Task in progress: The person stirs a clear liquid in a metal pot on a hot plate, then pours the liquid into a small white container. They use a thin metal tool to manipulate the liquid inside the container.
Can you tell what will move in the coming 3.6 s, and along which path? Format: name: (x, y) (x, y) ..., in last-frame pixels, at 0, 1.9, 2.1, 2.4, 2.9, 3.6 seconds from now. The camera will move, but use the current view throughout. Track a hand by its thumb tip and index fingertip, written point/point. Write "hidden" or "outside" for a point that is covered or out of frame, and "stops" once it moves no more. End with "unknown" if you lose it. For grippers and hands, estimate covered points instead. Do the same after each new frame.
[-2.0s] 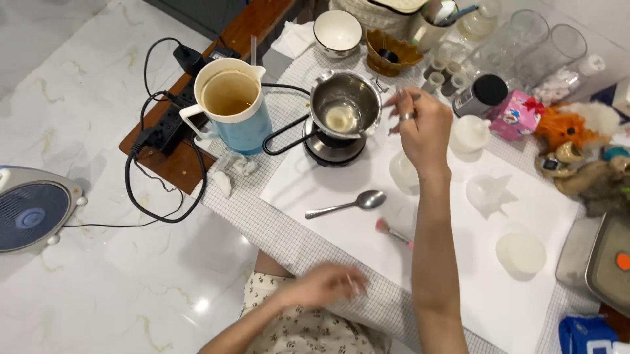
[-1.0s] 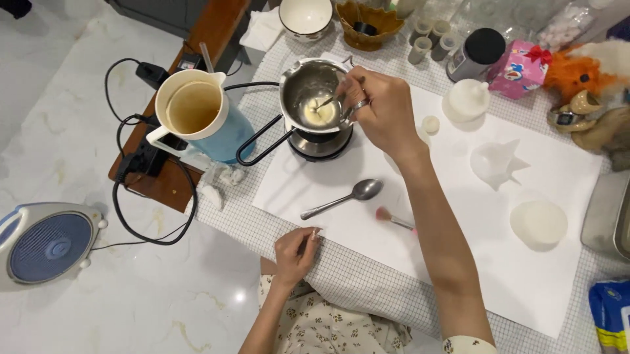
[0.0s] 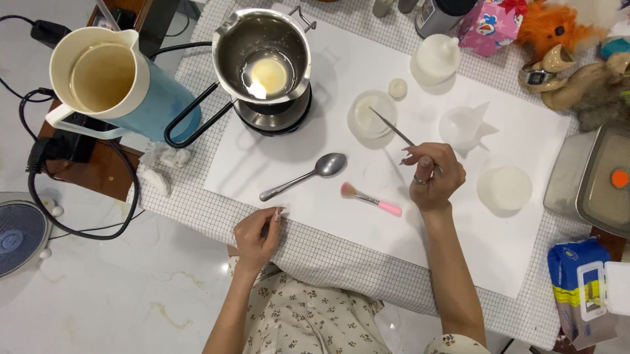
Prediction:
thin metal tool: (399, 133) (461, 175) (490, 202) (486, 210) (469, 256) (478, 255)
small round white container: (374, 116) (421, 118) (430, 127) (426, 122) (439, 131) (432, 157)
left hand: (275, 212)/(282, 209) (414, 165)/(399, 101) (424, 183)/(404, 110) (423, 186)/(400, 118) (425, 212)/(395, 132) (418, 226)/(411, 164)
right hand: (425, 155)/(407, 151) (511, 243)/(496, 227) (569, 277)/(579, 284) (567, 270)/(584, 277) (576, 311)/(574, 320) (583, 312)/(599, 317)

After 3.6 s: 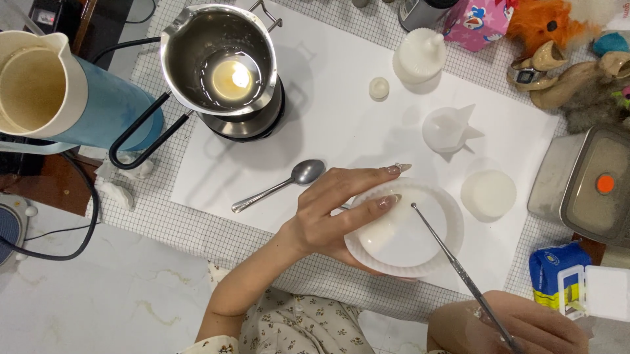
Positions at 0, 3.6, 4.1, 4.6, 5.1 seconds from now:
thin metal tool: (463, 273) (458, 266) (444, 240) (450, 245) (459, 275)
small round white container: (405, 228) (394, 171) (366, 148) (376, 168) (376, 168)
left hand: (396, 268)/(389, 201) (393, 200)/(379, 142) (367, 168)/(361, 126) (209, 158)/(163, 104) (183, 142)/(147, 103)
right hand: (568, 339)/(584, 347) outside/(518, 336) (520, 303)/(479, 277) (507, 286)/(470, 268) (497, 335)/(467, 288)

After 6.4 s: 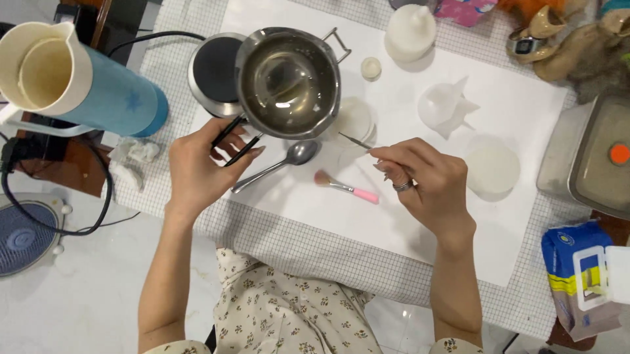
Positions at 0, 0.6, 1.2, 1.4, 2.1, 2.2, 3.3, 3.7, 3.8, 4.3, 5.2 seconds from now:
steel melting pot with black handle: (287, 83) (319, 84) (331, 91) (334, 93) (333, 91) (334, 91) (332, 92) (332, 91) (333, 91) (335, 90) (339, 88)
thin metal tool: (368, 148) (379, 147) (388, 134) (385, 128) (386, 144) (386, 140) (358, 144) (405, 126) (407, 124) (411, 122) (417, 123)
left hand: (256, 152)/(241, 131) (274, 150)/(268, 129) (290, 147)/(276, 132) (291, 147)/(277, 134) (291, 147)/(277, 133) (291, 148)/(278, 133) (287, 151)/(279, 135) (285, 144)/(276, 133) (286, 143)/(276, 132) (281, 137)/(278, 132) (285, 129)/(278, 130)
right hand: (380, 159)/(376, 156) (392, 148)/(392, 151) (422, 148)/(405, 142) (412, 137)/(396, 136) (413, 150)/(396, 148) (412, 148)/(396, 148) (375, 163)/(370, 153) (431, 135)/(415, 128) (434, 134)/(419, 125) (433, 131)/(422, 121) (435, 132)/(431, 122)

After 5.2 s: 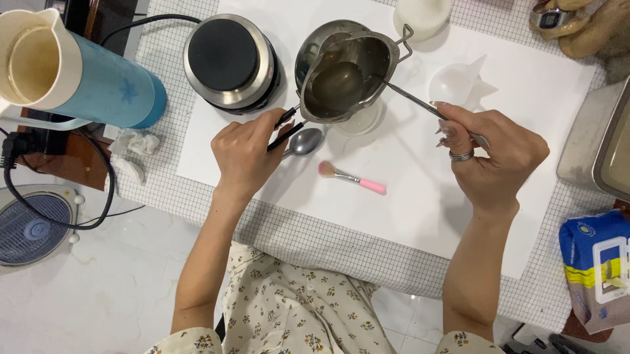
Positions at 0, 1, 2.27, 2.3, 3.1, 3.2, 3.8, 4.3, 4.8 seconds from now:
steel melting pot with black handle: (345, 72) (350, 55) (340, 60) (341, 60) (359, 48) (359, 48) (360, 57) stops
thin metal tool: (429, 108) (426, 101) (422, 109) (423, 109) (437, 104) (437, 102) (442, 112) stops
left hand: (287, 117)/(280, 119) (282, 102)/(280, 104) (273, 108)/(271, 111) (274, 108)/(271, 111) (287, 95)/(285, 96) (287, 95)/(285, 97) (285, 101)/(285, 110) stops
right hand: (449, 119)/(445, 107) (449, 119)/(443, 104) (439, 127)/(436, 112) (440, 127)/(437, 112) (452, 125)/(451, 106) (453, 126)/(452, 106) (452, 132)/(455, 111) stops

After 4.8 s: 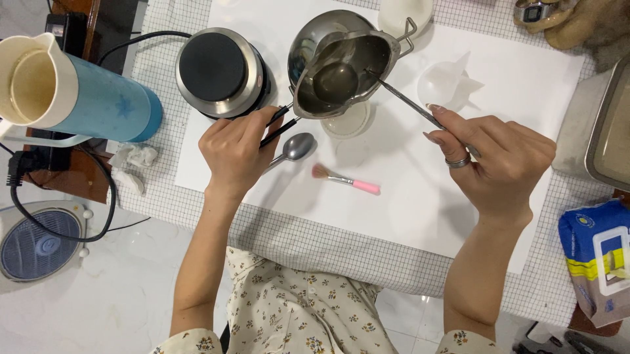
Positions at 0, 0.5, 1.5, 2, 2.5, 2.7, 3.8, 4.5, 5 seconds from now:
steel melting pot with black handle: (342, 64) (345, 61) (347, 56) (338, 62) (349, 60) (351, 58) (352, 52) (343, 48) (349, 50)
thin metal tool: (421, 110) (427, 110) (425, 106) (419, 108) (433, 106) (435, 107) (430, 104) (423, 102) (424, 99)
left hand: (270, 109)/(270, 119) (274, 106)/(273, 115) (277, 101)/(277, 107) (267, 107)/(271, 114) (279, 104)/(280, 109) (281, 103)/(281, 107) (278, 96)/(281, 99) (264, 93)/(271, 100) (263, 95)/(276, 99)
right hand: (432, 130)/(436, 110) (437, 129)/(441, 108) (434, 123)/(439, 104) (429, 124)/(433, 106) (443, 123)/(447, 103) (443, 123)/(449, 102) (437, 123)/(443, 102) (428, 123)/(435, 101) (432, 124)/(439, 101)

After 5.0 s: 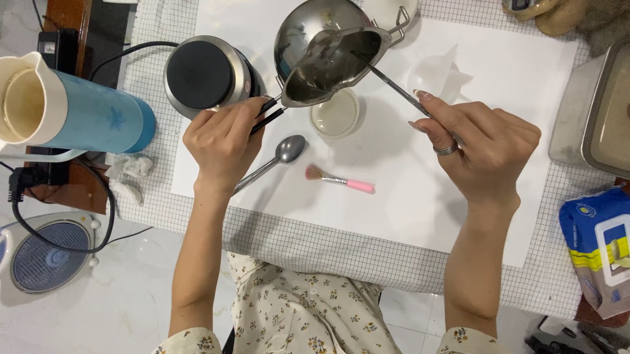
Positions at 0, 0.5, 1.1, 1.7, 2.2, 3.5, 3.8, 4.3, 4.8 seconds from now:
steel melting pot with black handle: (330, 51) (329, 52) (328, 51) (330, 55) (331, 58) (321, 58) (320, 57) (304, 54) (237, 43)
thin metal tool: (407, 96) (406, 96) (407, 96) (404, 103) (405, 103) (399, 118) (411, 127) (376, 114) (363, 109)
left hand: (247, 101)/(260, 104) (244, 103)/(260, 105) (244, 100)/(258, 107) (247, 101)/(261, 105) (252, 100)/(263, 106) (238, 104)/(257, 107) (233, 110)/(257, 107) (245, 108)/(249, 105) (228, 119)/(209, 98)
right hand: (416, 121)/(423, 98) (418, 121)/(424, 98) (417, 122)/(425, 99) (412, 129)/(417, 103) (414, 128)/(419, 102) (423, 144)/(419, 119) (422, 134)/(415, 120) (400, 125)/(389, 117) (379, 119)/(372, 112)

